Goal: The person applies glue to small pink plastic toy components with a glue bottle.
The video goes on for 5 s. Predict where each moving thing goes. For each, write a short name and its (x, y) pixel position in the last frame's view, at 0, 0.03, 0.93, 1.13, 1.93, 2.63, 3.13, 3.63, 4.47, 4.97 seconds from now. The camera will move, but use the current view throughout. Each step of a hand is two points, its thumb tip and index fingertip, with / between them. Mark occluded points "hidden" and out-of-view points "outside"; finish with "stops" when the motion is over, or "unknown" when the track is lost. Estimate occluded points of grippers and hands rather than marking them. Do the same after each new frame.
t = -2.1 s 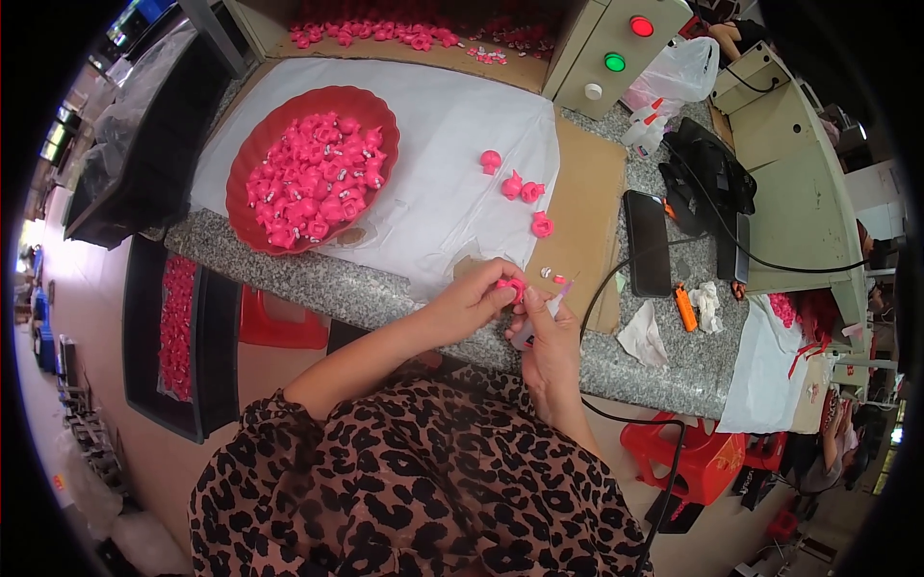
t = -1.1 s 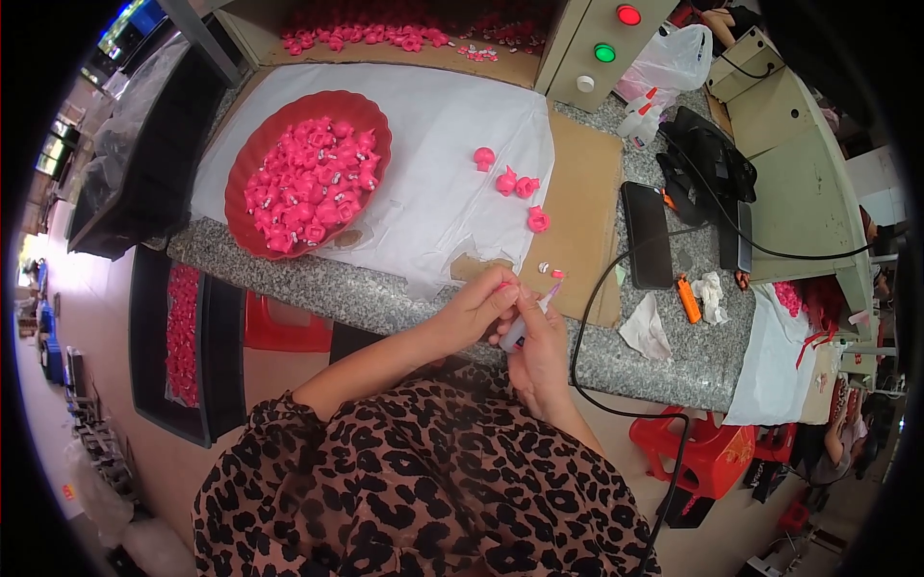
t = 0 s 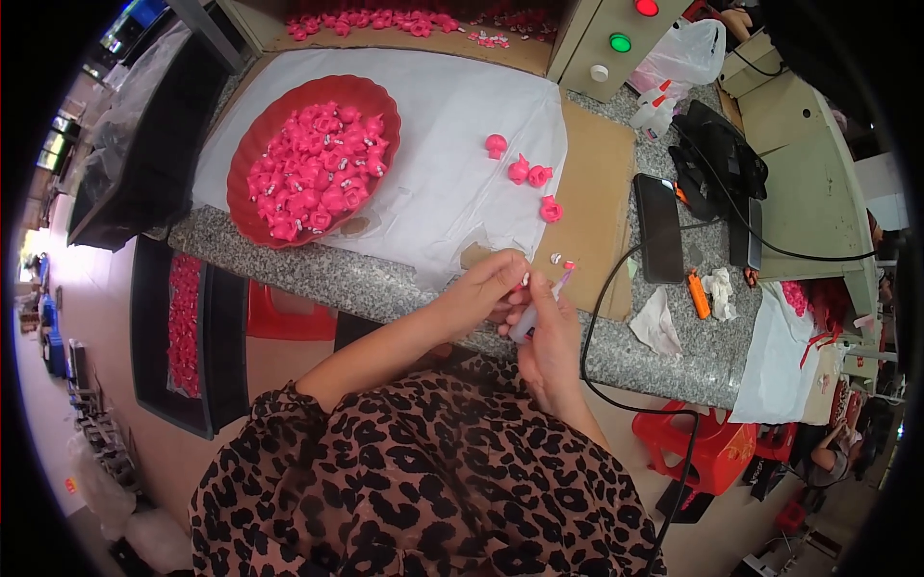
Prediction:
small glue bottle with purple nozzle: (533, 314) (532, 314) (551, 322) (552, 313) (572, 291) (569, 313) (563, 312) (567, 309) (587, 300) (579, 301)
pink plastic toy body: (520, 283) (516, 281) (456, 250) (320, 171) hidden hidden hidden hidden hidden hidden
pink plastic toy body: (495, 146) (495, 146) (495, 146) (495, 146) (494, 209) (500, 259) (500, 259) (499, 259) (501, 265) (503, 271)
left hand: (523, 266)/(528, 287) (518, 260)/(527, 284) (460, 226)/(466, 250) (340, 163)/(330, 152) (500, 229)/(493, 212) (505, 271)/(502, 259) (506, 270)/(500, 260) (505, 272)/(500, 259) (500, 275)/(518, 251) (498, 279)/(520, 256)
right hand: (546, 277)/(524, 282) (548, 276)/(524, 280) (569, 289)/(543, 287) (570, 291)/(555, 281) (580, 291)/(578, 276) (561, 314)/(575, 306) (556, 312)/(570, 303) (561, 309)/(574, 300) (590, 297)/(591, 292) (579, 295)/(583, 290)

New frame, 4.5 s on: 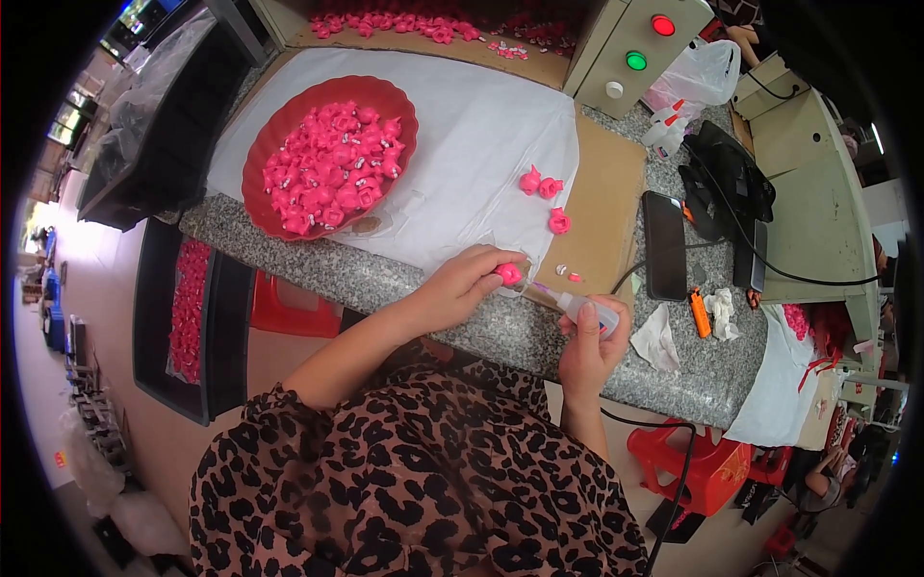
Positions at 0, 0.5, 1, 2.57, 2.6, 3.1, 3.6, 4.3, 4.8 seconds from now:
small glue bottle with purple nozzle: (589, 312) (582, 312) (583, 313) (597, 297) (598, 294) (576, 277) (571, 302) (548, 316) (554, 306)
tiny pink and white toy piece: (562, 270) (562, 270) (562, 270) (562, 270) (562, 270) (546, 277) (530, 286) stops
left hand: (506, 282)/(524, 260) (504, 286)/(526, 265) (506, 287)/(526, 266) (514, 291)/(511, 276) (513, 286)/(511, 275) (513, 290)/(528, 274) (515, 284)/(527, 274) (514, 292)/(519, 280) (520, 291)/(528, 285)
right hand: (593, 308)/(594, 304) (582, 306)/(586, 302) (582, 308)/(585, 306) (599, 289)/(596, 281) (593, 288)/(592, 280) (564, 271)/(575, 278) (540, 291)/(540, 292) (528, 300)/(531, 292) (541, 288)/(529, 291)

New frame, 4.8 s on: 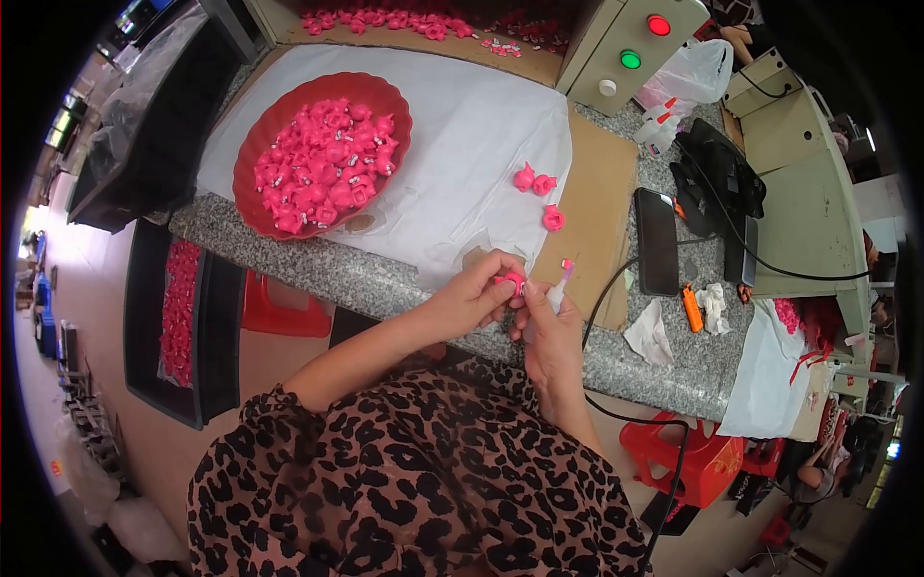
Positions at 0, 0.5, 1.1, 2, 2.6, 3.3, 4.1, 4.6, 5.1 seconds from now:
small glue bottle with purple nozzle: (550, 303) (549, 306) (548, 305) (559, 312) (578, 305) (561, 286) (571, 320) (572, 321) (580, 315)
pink plastic toy body: (510, 281) (517, 280) (515, 276) (469, 251) hidden hidden hidden hidden hidden
pink plastic toy body: (553, 218) (553, 218) (553, 218) (553, 218) (557, 221) (519, 276) (511, 269) stops
left hand: (515, 288)/(523, 282) (527, 284)/(530, 295) (528, 279)/(527, 295) (466, 228)/(471, 249) (552, 237)/(561, 221) (520, 290)/(526, 272) (514, 282)/(519, 263) stops
right hand: (537, 285)/(524, 288) (536, 288)/(520, 291) (537, 284)/(519, 289) (554, 291)/(541, 294) (598, 294)/(582, 289) (578, 287)/(562, 272) (566, 319)/(578, 313) (567, 319)/(578, 313) (577, 313)/(586, 307)

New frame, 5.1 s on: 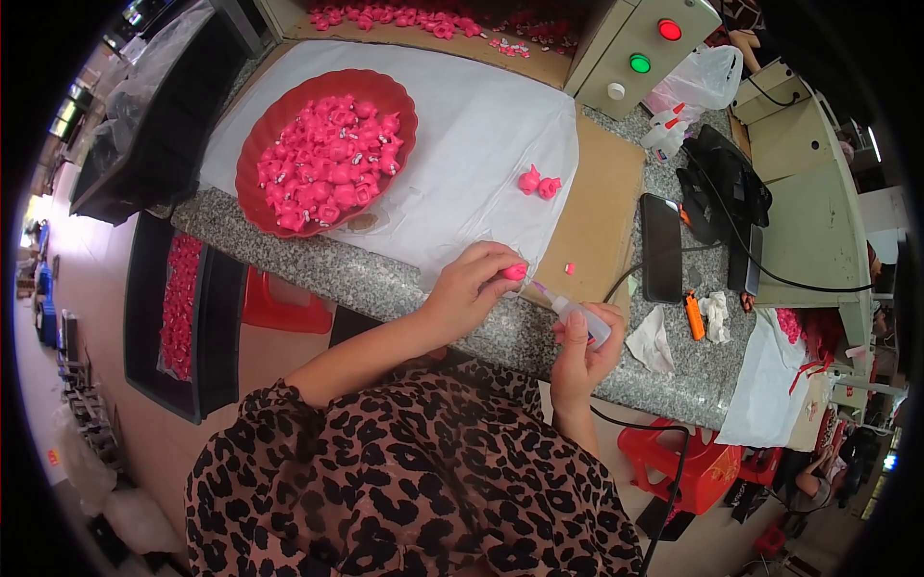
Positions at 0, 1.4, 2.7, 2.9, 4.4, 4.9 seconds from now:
small glue bottle with purple nozzle: (582, 320) (587, 314) (584, 316) (581, 316) (626, 303) (591, 278)
right hand: (579, 318)/(587, 312) (587, 308)/(590, 304) (583, 312)/(586, 308) (581, 312)/(583, 309) (608, 299)/(629, 279) (578, 275)/(578, 267)

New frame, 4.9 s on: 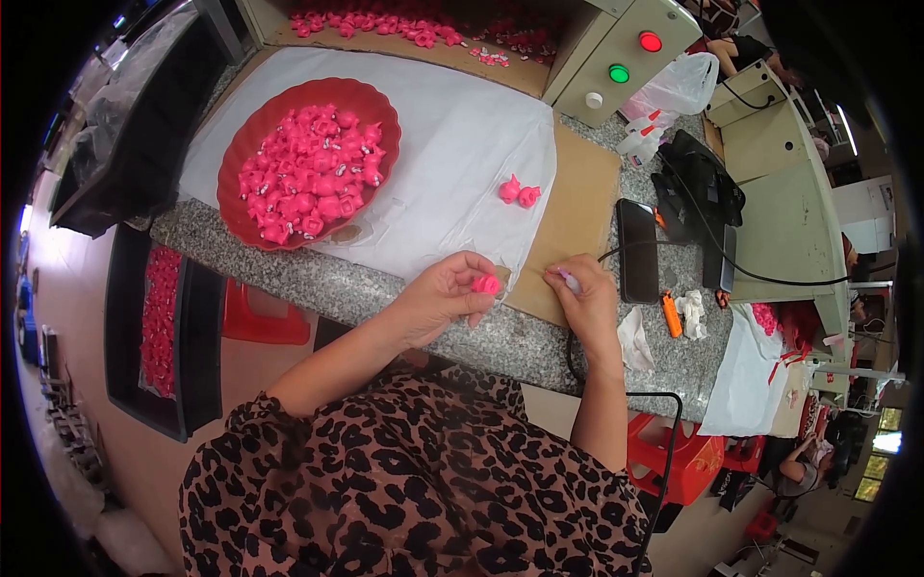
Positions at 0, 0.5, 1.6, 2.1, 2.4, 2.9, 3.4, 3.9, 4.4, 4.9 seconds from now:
small glue bottle with purple nozzle: (570, 283) (546, 328) (526, 320) (524, 326) (518, 327) (523, 335) (528, 330) (519, 335) stops
pink plastic toy body: (487, 286) (493, 294) (490, 297) (498, 295) (503, 297) (506, 296) (509, 295) (512, 294) (499, 290) (502, 299)
tiny pink and white toy piece: (550, 270) (527, 303) (503, 299) (513, 300) hidden hidden hidden hidden hidden (507, 300)
left hand: (491, 302)/(497, 277) (498, 295)/(508, 287) (497, 307)/(502, 297) (508, 295)/(520, 299) (504, 288)/(517, 296) (532, 287)/(529, 298) (538, 289)/(534, 296) (538, 295)/(529, 299) (522, 297)/(517, 304) (509, 284)/(511, 303)
right hand: (557, 281)/(557, 273) (537, 304)/(532, 304) (513, 300)/(510, 305) (526, 293)/(514, 307) (521, 291)/(509, 300) (534, 292)/(514, 291) (543, 287)/(518, 283) (539, 295)/(510, 287) (526, 298)/(513, 297) (526, 295)/(512, 298)

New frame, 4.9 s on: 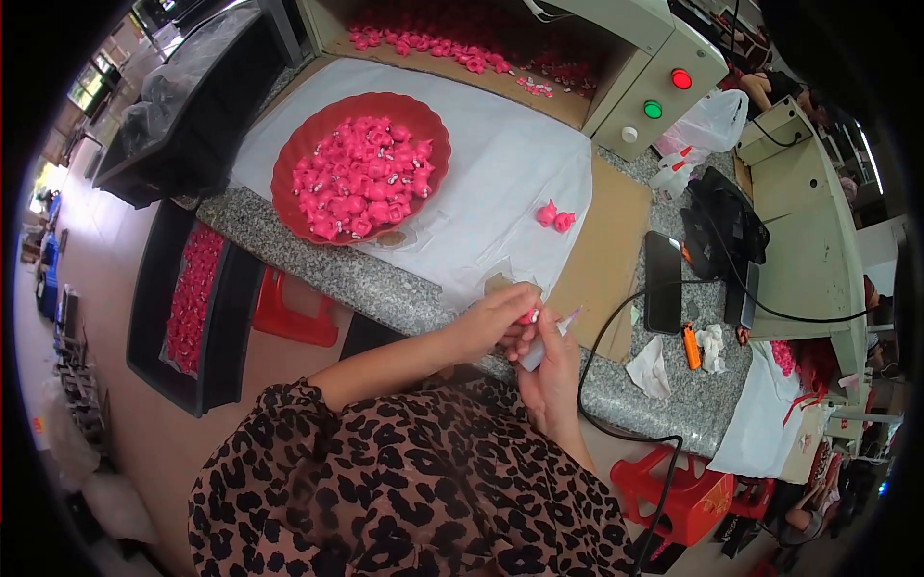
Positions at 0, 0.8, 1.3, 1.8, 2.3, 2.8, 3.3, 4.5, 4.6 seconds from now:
small glue bottle with purple nozzle: (543, 346) (595, 348) (606, 346) (623, 343) (623, 352) stops
pink plastic toy body: (531, 316) (470, 263) hidden hidden hidden hidden hidden hidden hidden
tiny pink and white toy piece: (536, 314) (468, 267) hidden hidden hidden hidden hidden hidden hidden
left hand: (538, 302)/(539, 321) (489, 240)/(478, 257) (383, 160)/(377, 141) (520, 77)/(518, 69) (594, 83)/(578, 54) (585, 88)/(578, 67) (583, 75)/(575, 56) (568, 107)/(546, 80) (568, 106)/(545, 79)
right hand: (554, 314)/(540, 316) (594, 321)/(595, 319) (601, 326)/(601, 321) (607, 330)/(609, 327) (607, 340)/(612, 338) stops

